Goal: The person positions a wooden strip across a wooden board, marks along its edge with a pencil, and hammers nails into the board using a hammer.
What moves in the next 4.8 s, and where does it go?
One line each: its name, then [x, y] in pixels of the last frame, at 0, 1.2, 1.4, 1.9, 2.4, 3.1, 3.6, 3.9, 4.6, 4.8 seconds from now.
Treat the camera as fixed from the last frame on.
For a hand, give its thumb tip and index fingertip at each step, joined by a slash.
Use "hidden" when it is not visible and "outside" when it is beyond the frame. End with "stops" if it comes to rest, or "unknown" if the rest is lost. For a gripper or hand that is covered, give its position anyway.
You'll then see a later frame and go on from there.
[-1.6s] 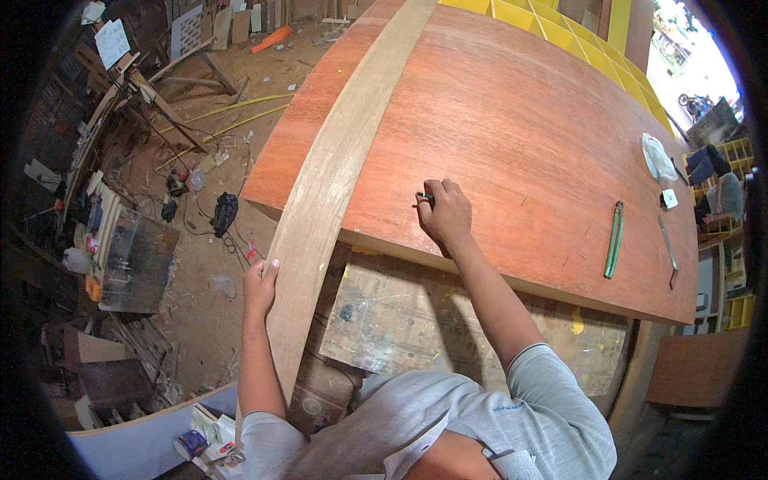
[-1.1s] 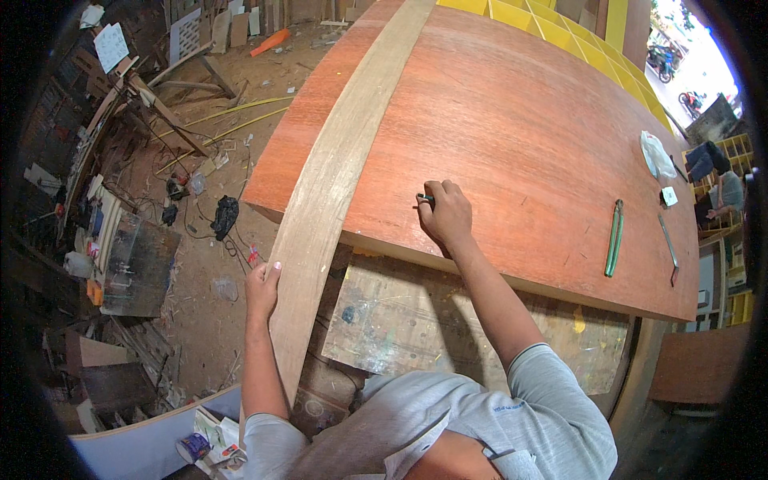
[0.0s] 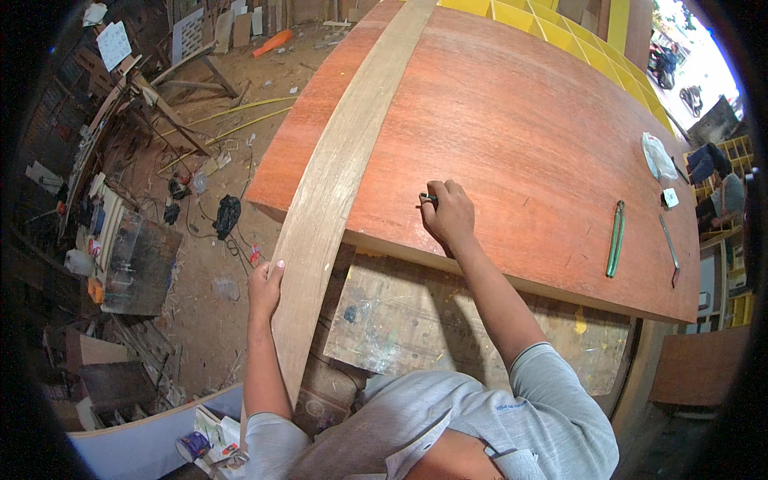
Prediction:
long pale wooden strip: [340, 162] [361, 109] [367, 111] [362, 113] [363, 109] [312, 256] [318, 202] [339, 136] [334, 90] [334, 90]
dark pencil: [428, 199] [432, 49] [429, 40] [380, 147] [388, 307] [398, 353] [354, 342] [337, 310] [357, 261] [352, 220]
left hand: [280, 263]/[281, 270] [360, 153]/[366, 122] [363, 149]/[371, 117] [363, 149]/[371, 118] [358, 154]/[362, 129] [255, 400]/[235, 380] [257, 383]/[252, 380] [277, 253]/[263, 242] [265, 273]/[260, 258] [234, 279]/[232, 278]
right hand: [428, 199]/[433, 188] [437, 43]/[430, 49] [427, 34]/[426, 44] [381, 141]/[385, 151] [376, 315]/[375, 306] [389, 364]/[383, 353] [352, 369]/[344, 348] [321, 347]/[324, 320] [324, 288]/[336, 258] [316, 249]/[338, 213]

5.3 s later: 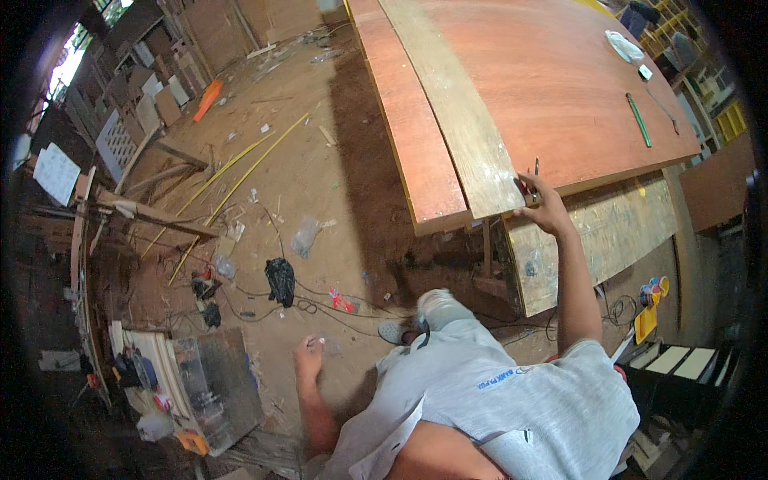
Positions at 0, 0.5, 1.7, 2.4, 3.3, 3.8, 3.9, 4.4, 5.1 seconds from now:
long pale wooden strip: [442, 74] [438, 70] [426, 13] [429, 72] [418, 13] outside outside [408, 2] [412, 12]
dark pencil: [535, 178] [544, 193] hidden [505, 249] hidden hidden hidden hidden hidden
left hand: [323, 340]/[316, 335] [325, 200]/[324, 193] [386, 16]/[387, 3] [380, 8]/outside outside outside stops
right hand: [516, 215]/[522, 177] [520, 209]/[531, 193] [511, 238]/[516, 264] [502, 225]/[505, 251] [494, 311]/[497, 331] [523, 271]/[522, 295] [523, 287]/[522, 312] [515, 293]/[515, 320] [514, 268]/[512, 297]

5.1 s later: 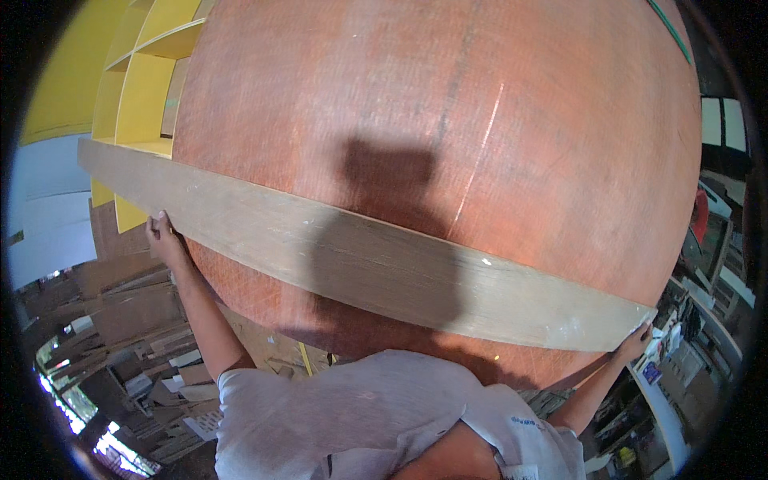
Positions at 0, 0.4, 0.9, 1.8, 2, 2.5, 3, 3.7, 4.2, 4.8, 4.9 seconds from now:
long pale wooden strip: [336, 254] [351, 256] [383, 267] [422, 282] [425, 283] [420, 282] [361, 260] [284, 239] [267, 238] [290, 228] [289, 233]
left hand: [159, 214]/[151, 215] [163, 212]/[153, 219] [161, 211]/[152, 215] [157, 206]/[150, 209] [160, 206]/[150, 212] [158, 207]/[151, 211] [165, 218]/[155, 215] [173, 210]/[160, 211] [172, 215]/[161, 216] [291, 230]/[241, 180] [302, 239]/[239, 189]
right hand: [648, 321]/[650, 324] [647, 321]/[651, 325] [646, 324]/[649, 327] [642, 323]/[645, 327] [645, 321]/[647, 324] [643, 322]/[645, 327] [635, 323]/[640, 324] [644, 308]/[647, 311] [650, 312]/[651, 316] [648, 312]/[650, 314] [648, 307]/[651, 308]

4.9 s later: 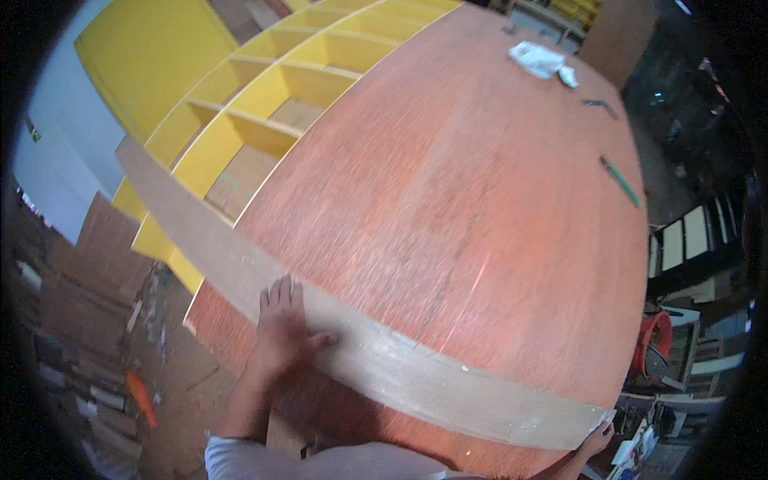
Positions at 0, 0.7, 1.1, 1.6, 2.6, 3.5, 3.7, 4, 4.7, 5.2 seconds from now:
long pale wooden strip: [324, 330] [288, 285] [269, 271] [280, 280] [328, 313] [309, 199] [309, 199] [309, 199] [385, 186] [438, 179]
dark pencil: hidden [415, 234] [259, 209] [280, 219] [481, 389] [478, 322] [487, 317] [454, 304] stops
left hand: [329, 339]/[293, 281] [343, 326]/[307, 274] [353, 328]/[324, 280] [351, 327]/[321, 278] [342, 321]/[307, 267] [317, 348]/[301, 321] [320, 334]/[300, 301] [332, 246]/[298, 214] [371, 262]/[354, 230] [527, 428]/[529, 394]
right hand: [610, 421]/[613, 423] [420, 227]/[419, 227] [257, 205]/[258, 210] [276, 220]/[277, 224] [437, 425]/[465, 383] [449, 345]/[463, 325] [454, 339]/[474, 317] [457, 340]/[489, 316] [451, 419]/[482, 394] outside

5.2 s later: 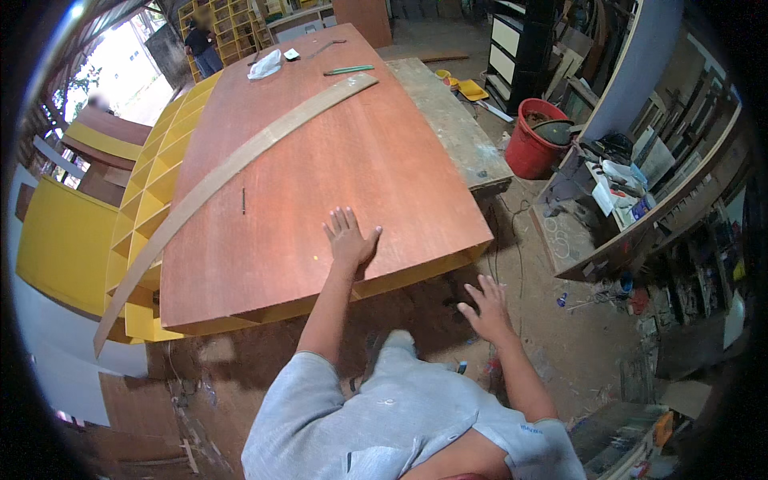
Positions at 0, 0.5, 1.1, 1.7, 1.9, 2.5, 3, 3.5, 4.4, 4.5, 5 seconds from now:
long pale wooden strip: [216, 178] [216, 178] [216, 178] [216, 178] [216, 178] [216, 178] [216, 178] [216, 178] [216, 178] [252, 185] [262, 141]
left hand: [378, 229]/[345, 208] [381, 208]/[341, 202] [385, 195]/[348, 197] [382, 205]/[351, 218] [394, 204]/[364, 218] [392, 216]/[372, 237] [374, 130]/[355, 135] [362, 121]/[359, 126] [360, 121]/[357, 126] [357, 126]/[354, 133] [340, 92]/[331, 95]
right hand: [460, 307]/[469, 286] [555, 312]/[559, 305] [583, 261]/[585, 258] [588, 260]/[588, 261] [575, 224]/[574, 227] [534, 163]/[532, 164] [528, 144]/[527, 146] [507, 127]/[506, 128] [447, 86]/[445, 89] stops

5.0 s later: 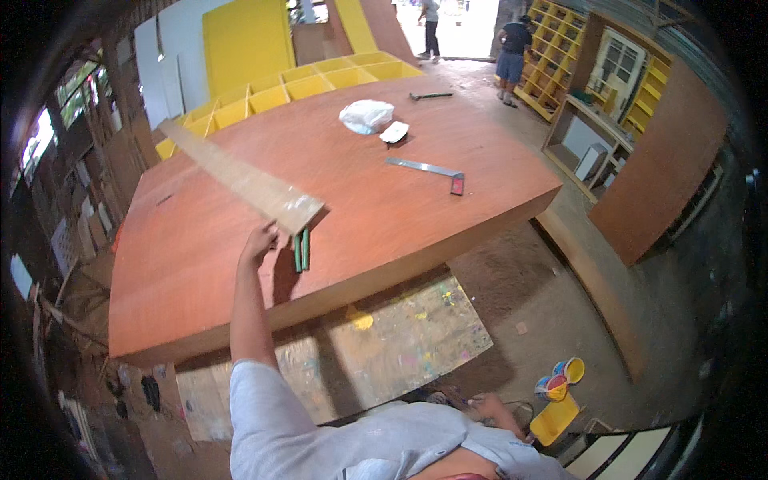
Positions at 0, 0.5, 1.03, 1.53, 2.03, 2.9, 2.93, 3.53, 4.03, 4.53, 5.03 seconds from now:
long pale wooden strip: [238, 175] [241, 160] stops
left hand: [275, 230]/[279, 220] [237, 280]/[235, 280] [262, 267]/[260, 266] [265, 264]/[263, 263] [299, 271]/[304, 265] [527, 276]/[531, 278] [529, 275]/[533, 276] [500, 189]/[504, 196] [467, 151]/[460, 156] [461, 159]/[457, 161] [461, 155]/[456, 158]
right hand: [467, 403]/[473, 397] [480, 410]/[482, 407] [483, 400]/[487, 396] [477, 409]/[482, 407] [473, 404]/[477, 402] [545, 385]/[544, 386] [547, 381]/[547, 383] [580, 275]/[579, 273] [548, 175]/[544, 172] [454, 117]/[451, 105] [442, 106]/[443, 106]

